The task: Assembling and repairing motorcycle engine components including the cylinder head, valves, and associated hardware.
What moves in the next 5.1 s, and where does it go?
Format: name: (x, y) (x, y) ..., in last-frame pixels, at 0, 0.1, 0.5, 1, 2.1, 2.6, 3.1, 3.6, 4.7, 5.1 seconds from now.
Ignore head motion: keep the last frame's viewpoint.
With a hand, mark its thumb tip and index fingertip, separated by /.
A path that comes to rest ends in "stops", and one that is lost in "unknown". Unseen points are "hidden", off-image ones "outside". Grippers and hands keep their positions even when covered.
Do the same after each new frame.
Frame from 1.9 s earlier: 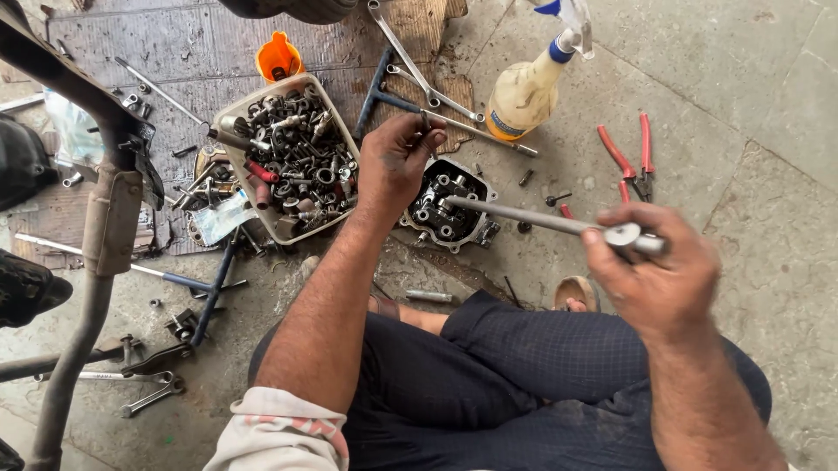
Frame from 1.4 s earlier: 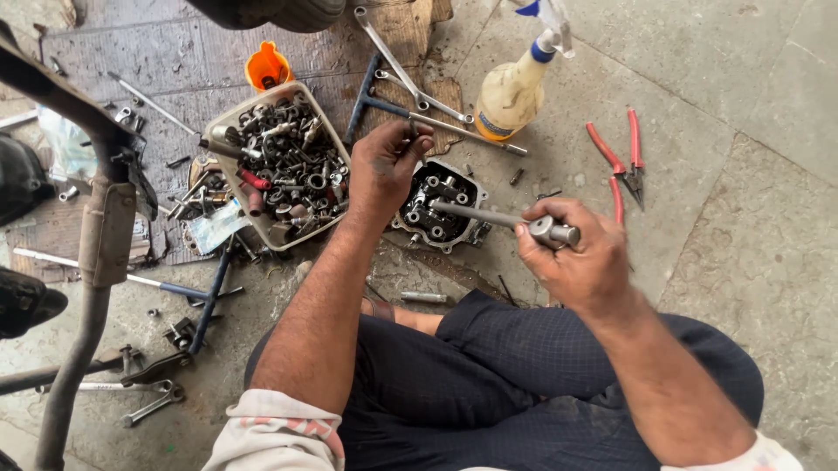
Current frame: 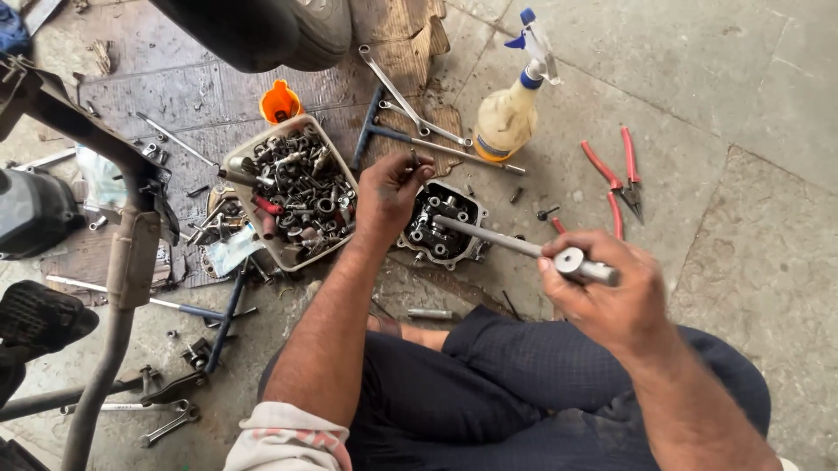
steel sliding T-handle socket wrench: (517, 245) (496, 241) (553, 240) (681, 238) (661, 231) (684, 197) (636, 162) (641, 157) (714, 171) (698, 164)
motorcycle cylinder head: (443, 224) (443, 224) (443, 224) (452, 225) (467, 222) (467, 222) (464, 219) (457, 229) (466, 238) (466, 238)
thin metal punch rod: (414, 160) (417, 161) (423, 167) (379, 243) hidden hidden hidden hidden hidden (515, 204)
left hand: (429, 170)/(428, 165) (430, 172)/(430, 167) (424, 180)/(421, 183) (445, 234)/(421, 227) (444, 214)/(455, 202) (430, 219)/(433, 216) (444, 257)/(449, 199) (453, 265)/(432, 206) (478, 201)/(485, 195) (508, 208)/(518, 201)
right hand: (543, 259)/(551, 250) (511, 257)/(516, 242) (573, 251)/(582, 240) (702, 231)/(711, 219) (688, 231)/(688, 218) (762, 230)/(761, 227) (656, 284)/(682, 265) (628, 239)/(645, 208) (706, 215)/(664, 176) (687, 239)/(665, 188)

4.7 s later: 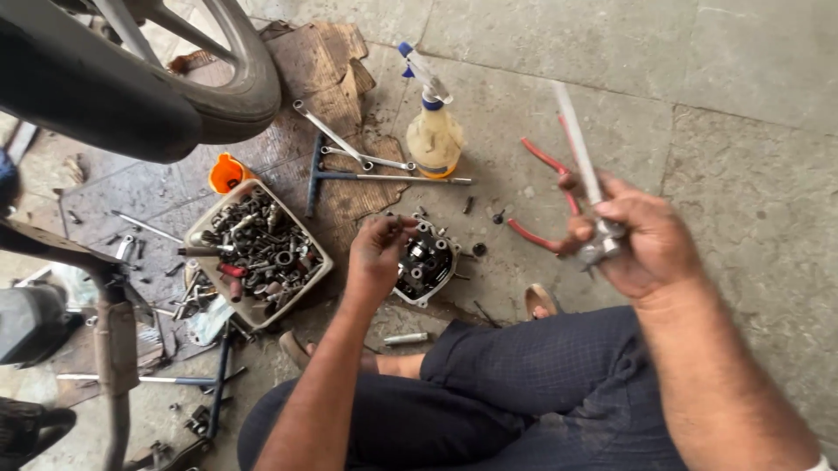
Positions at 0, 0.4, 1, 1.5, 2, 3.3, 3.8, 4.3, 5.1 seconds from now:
steel sliding T-handle socket wrench: (584, 167) (575, 166) (550, 187) (519, 215) (608, 168) (597, 230) (543, 199) (572, 197) (572, 197)
thin metal punch rod: hidden (448, 225) (449, 219) (457, 220) (432, 204) hidden hidden hidden (431, 211)
left hand: (406, 233)/(411, 225) (443, 229)/(451, 221) (448, 233)/(446, 222) (453, 235)/(454, 224) (429, 218)/(434, 207) outside outside unknown
right hand: (594, 210)/(558, 174) (591, 234)/(571, 182) (552, 257)/(546, 214) (534, 300)/(544, 243) (607, 223)/(610, 202) (544, 231)/(545, 225) (506, 261)/(509, 254) (432, 370)/(422, 353) (559, 194)/(547, 172)

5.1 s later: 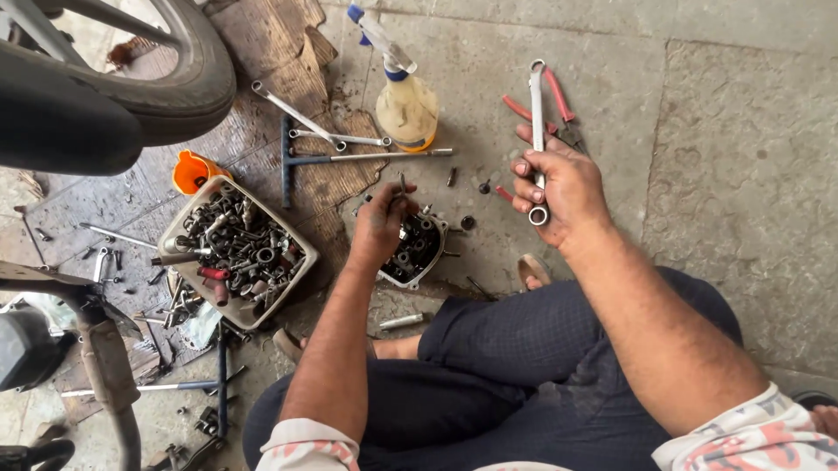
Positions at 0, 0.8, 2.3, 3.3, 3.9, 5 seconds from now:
motorcycle cylinder head: (410, 247) (410, 247) (410, 247) (410, 247) (410, 247) (393, 241)
thin metal punch rod: (402, 184) (414, 188) (425, 190) (331, 206) (334, 250) (334, 266)
silver double ring spanner: (537, 141) (453, 175) hidden (515, 158) (496, 183) (496, 183)
left hand: (401, 204)/(412, 190) (406, 203)/(419, 200) (412, 207)/(425, 206) (340, 222)/(334, 210) (347, 264)/(347, 263) (389, 281)/(369, 272)
right hand: (531, 155)/(517, 131) (480, 207)/(480, 192) (487, 189)/(489, 165) (541, 178)/(538, 172) (487, 188)/(492, 171) (408, 277)/(392, 244)

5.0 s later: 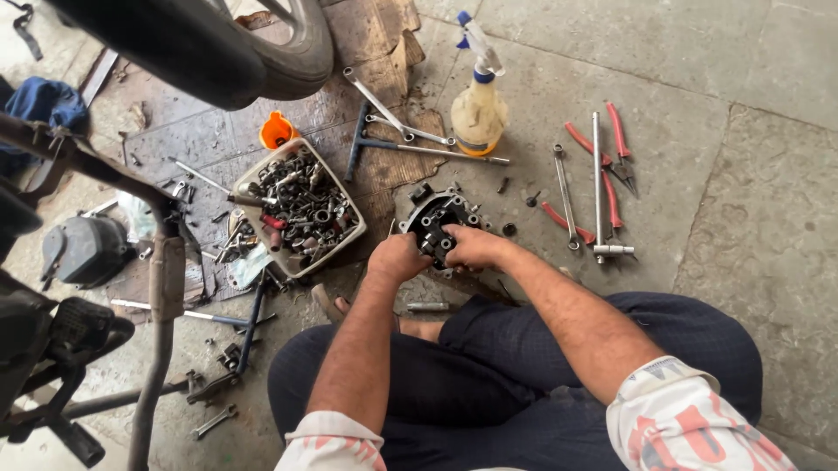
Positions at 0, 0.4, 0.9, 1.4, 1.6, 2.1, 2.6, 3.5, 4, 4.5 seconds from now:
short steel camshaft: hidden (419, 240) (474, 224) (460, 208) (442, 189) (367, 166) (384, 163) stops
left hand: (429, 263)/(412, 252) (413, 254)/(409, 255) (468, 245)/(468, 217) (451, 222)/(453, 199) (430, 196)/(432, 181) (376, 169)/(357, 161) (332, 147)/(297, 124) (431, 244)/(434, 211) (425, 241)/(431, 211) (419, 219)/(408, 228)
right hand: (449, 262)/(439, 232) (461, 230)/(457, 208) (492, 226)/(489, 216) (477, 203)/(475, 199) (476, 184)/(477, 169) (554, 146)/(557, 143) (550, 149)/(552, 143) (493, 269)/(503, 256) (491, 271)/(496, 257) (483, 221)/(488, 216)

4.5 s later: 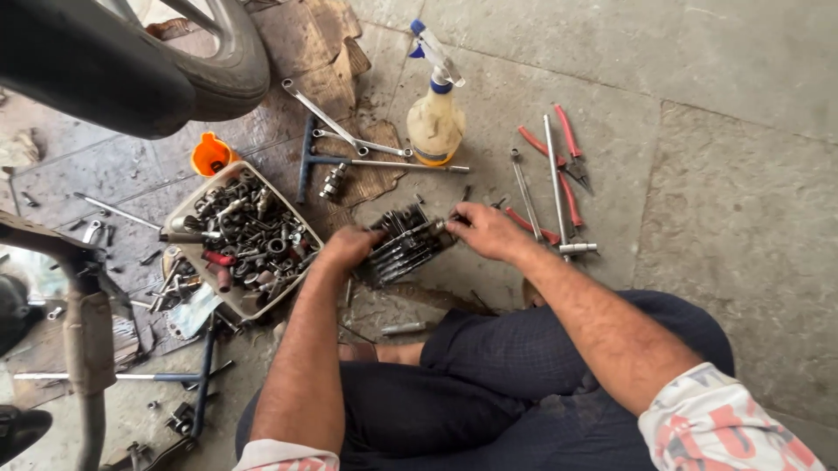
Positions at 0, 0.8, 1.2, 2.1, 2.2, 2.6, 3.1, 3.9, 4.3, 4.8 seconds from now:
motorcycle cylinder head: (403, 243) (409, 271) (407, 279) (430, 263) (430, 256) (451, 225) (451, 226) (451, 210) (450, 213) (441, 213)
small dark valve guide: (466, 192) (466, 192) (494, 180) (631, 119) (692, 108) (797, 93) (829, 73) outside (807, 97) (747, 109)
left hand: (380, 231)/(370, 241) (386, 262)/(389, 280) (382, 260)/(373, 284) (443, 266)/(421, 223) (445, 255)/(427, 224) (410, 226)/(395, 199) (403, 233)/(428, 203) (412, 214)/(429, 195) (416, 213)/(428, 190) (401, 217)/(416, 206)
right hand: (450, 227)/(453, 221) (443, 232)/(445, 221) (464, 206)/(459, 202) (640, 121)/(629, 95) (704, 118)/(688, 108) (796, 119)/(783, 108) (810, 106)/(803, 105) outside (820, 115)/(836, 79) (757, 115)/(781, 65)

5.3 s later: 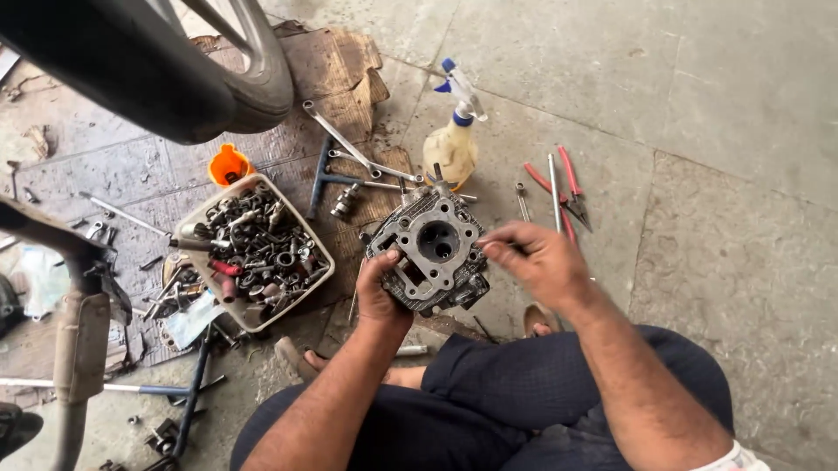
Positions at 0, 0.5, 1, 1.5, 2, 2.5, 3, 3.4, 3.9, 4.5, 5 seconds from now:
motorcycle cylinder head: (429, 253) (436, 261) (437, 263) (441, 270) (445, 273) (445, 266) (433, 259) (437, 261) (438, 258) (434, 266) (442, 263)
small dark valve guide: (479, 245) (453, 245) hidden hidden hidden hidden hidden hidden hidden hidden hidden
left hand: (390, 255)/(406, 240) (400, 264)/(424, 252) (405, 266)/(425, 252) (406, 270)/(422, 255) (413, 274)/(420, 248) (414, 272)/(417, 250) (403, 266)/(415, 241) (412, 271)/(414, 242) (414, 271)/(412, 246) (388, 269)/(411, 248) (395, 269)/(418, 251)
right hand: (495, 248)/(487, 241) (460, 260)/(460, 244) (468, 258)/(462, 242) (464, 248)/(468, 227) (455, 265)/(482, 198) (454, 255)/(489, 195) (466, 296)/(453, 249) (467, 299)/(460, 247) (465, 289)/(460, 249) (474, 260)/(484, 200) (474, 237)/(472, 229)

